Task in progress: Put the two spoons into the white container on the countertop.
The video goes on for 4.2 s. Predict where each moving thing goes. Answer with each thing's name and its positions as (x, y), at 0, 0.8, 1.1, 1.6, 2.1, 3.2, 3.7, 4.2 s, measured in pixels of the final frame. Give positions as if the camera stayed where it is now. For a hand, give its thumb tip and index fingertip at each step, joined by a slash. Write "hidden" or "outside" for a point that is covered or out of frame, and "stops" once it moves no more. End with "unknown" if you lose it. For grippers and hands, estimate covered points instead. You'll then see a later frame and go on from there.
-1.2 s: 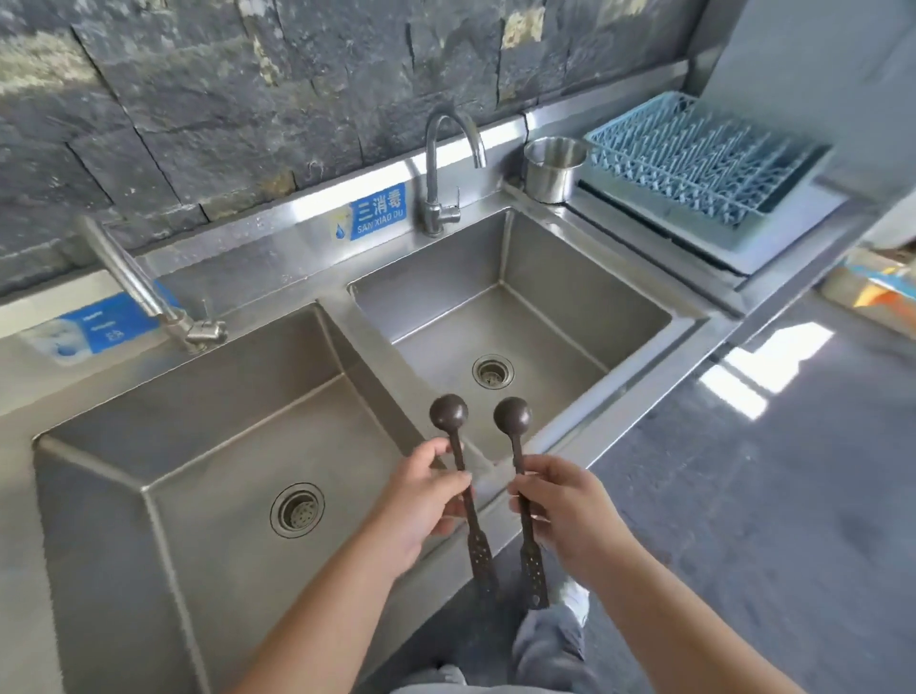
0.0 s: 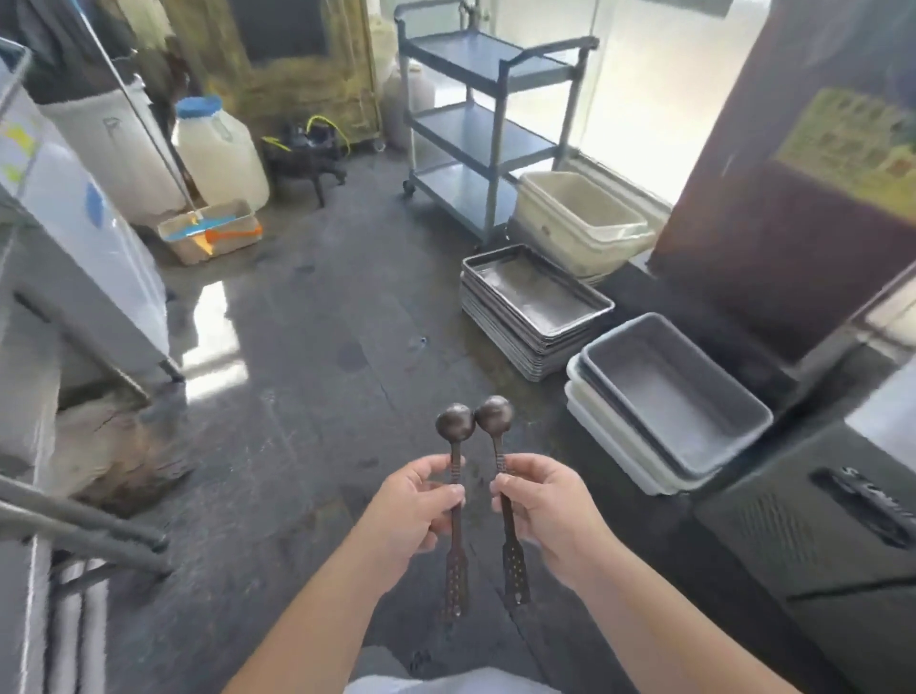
dark brown long-handled spoon: (457, 509) (737, 406) (863, 433) outside outside outside outside outside
dark brown long-handled spoon: (505, 499) (781, 441) (910, 471) outside outside outside outside outside
left hand: (461, 490)/(467, 463) (751, 402)/(776, 394) (879, 429)/(905, 425) outside outside outside outside outside
right hand: (493, 482)/(489, 468) (782, 424)/(790, 414) (914, 453)/outside outside outside outside outside outside

